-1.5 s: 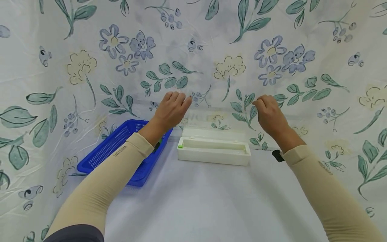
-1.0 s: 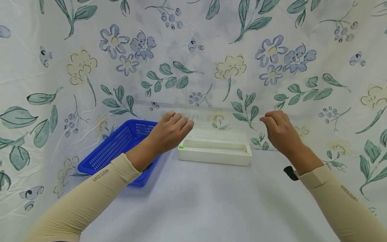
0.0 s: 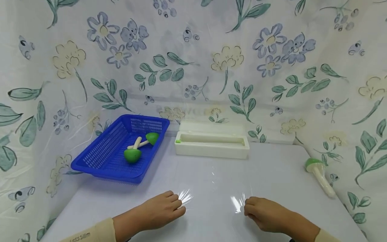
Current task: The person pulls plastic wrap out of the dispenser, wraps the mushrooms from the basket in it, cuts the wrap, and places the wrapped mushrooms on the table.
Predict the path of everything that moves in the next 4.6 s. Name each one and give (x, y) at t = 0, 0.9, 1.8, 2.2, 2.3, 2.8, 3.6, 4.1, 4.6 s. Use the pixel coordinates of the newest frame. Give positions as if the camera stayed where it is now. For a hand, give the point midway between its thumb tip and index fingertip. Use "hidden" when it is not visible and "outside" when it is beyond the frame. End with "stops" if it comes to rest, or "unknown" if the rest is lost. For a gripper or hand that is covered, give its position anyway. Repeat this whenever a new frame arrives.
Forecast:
left hand: (172, 208) (170, 214) (155, 193) (141, 156) (139, 149) (133, 139) (128, 147) unknown
right hand: (237, 213) (232, 219) (237, 197) (239, 167) (239, 162) (236, 149) (235, 143) stops

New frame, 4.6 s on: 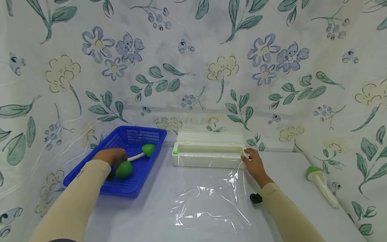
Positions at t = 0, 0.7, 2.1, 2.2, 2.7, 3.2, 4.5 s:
green-capped toy mushroom: (123, 168) (132, 149) (170, 148) (172, 148) (184, 155) (198, 172) (216, 195)
left hand: (113, 164) (121, 152) (159, 149) (161, 149) (173, 156) (186, 172) (202, 195)

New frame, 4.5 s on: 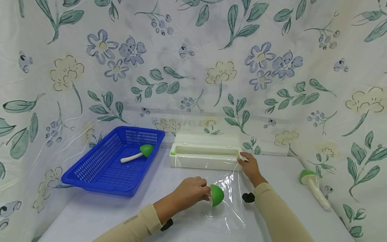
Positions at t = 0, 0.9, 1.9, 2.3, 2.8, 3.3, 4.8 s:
left hand: (199, 195) (200, 201) (195, 200) (188, 199) (175, 206) (161, 221) (161, 216)
right hand: (229, 155) (229, 155) (229, 155) (229, 155) (231, 157) (230, 189) (232, 223)

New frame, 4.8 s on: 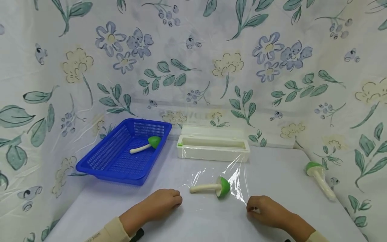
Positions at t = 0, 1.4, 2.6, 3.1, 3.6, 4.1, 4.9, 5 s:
green-capped toy mushroom: (216, 188) (216, 179) (215, 173) (216, 167) (215, 165) (215, 163) stops
clear plastic wrap sheet: (213, 184) (214, 171) (213, 168) (214, 163) (212, 162) (212, 160) stops
left hand: (169, 204) (179, 182) (182, 177) (184, 169) (182, 165) (183, 161) stops
right hand: (237, 212) (224, 179) (220, 174) (222, 163) (218, 163) (218, 162) (218, 158) (218, 158)

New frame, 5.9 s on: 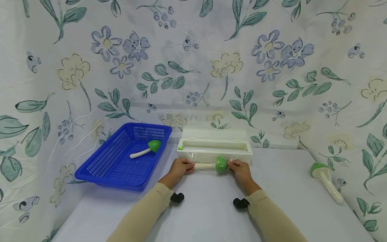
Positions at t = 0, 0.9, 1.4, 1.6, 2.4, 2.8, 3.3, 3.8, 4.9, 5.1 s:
clear plastic wrap sheet: (211, 165) (211, 171) (201, 167) stops
left hand: (184, 163) (175, 158) (174, 146) (177, 146) (177, 149) stops
right hand: (217, 162) (225, 156) (205, 143) (193, 142) (173, 146) (171, 149) (171, 148) (173, 148) (180, 149) (182, 149)

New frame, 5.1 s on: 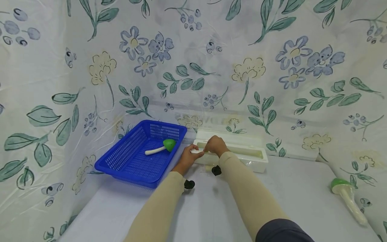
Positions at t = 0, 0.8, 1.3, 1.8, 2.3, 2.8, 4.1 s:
right hand: (196, 150) (205, 151) (209, 151) (215, 152) (220, 152) (229, 153) (237, 154)

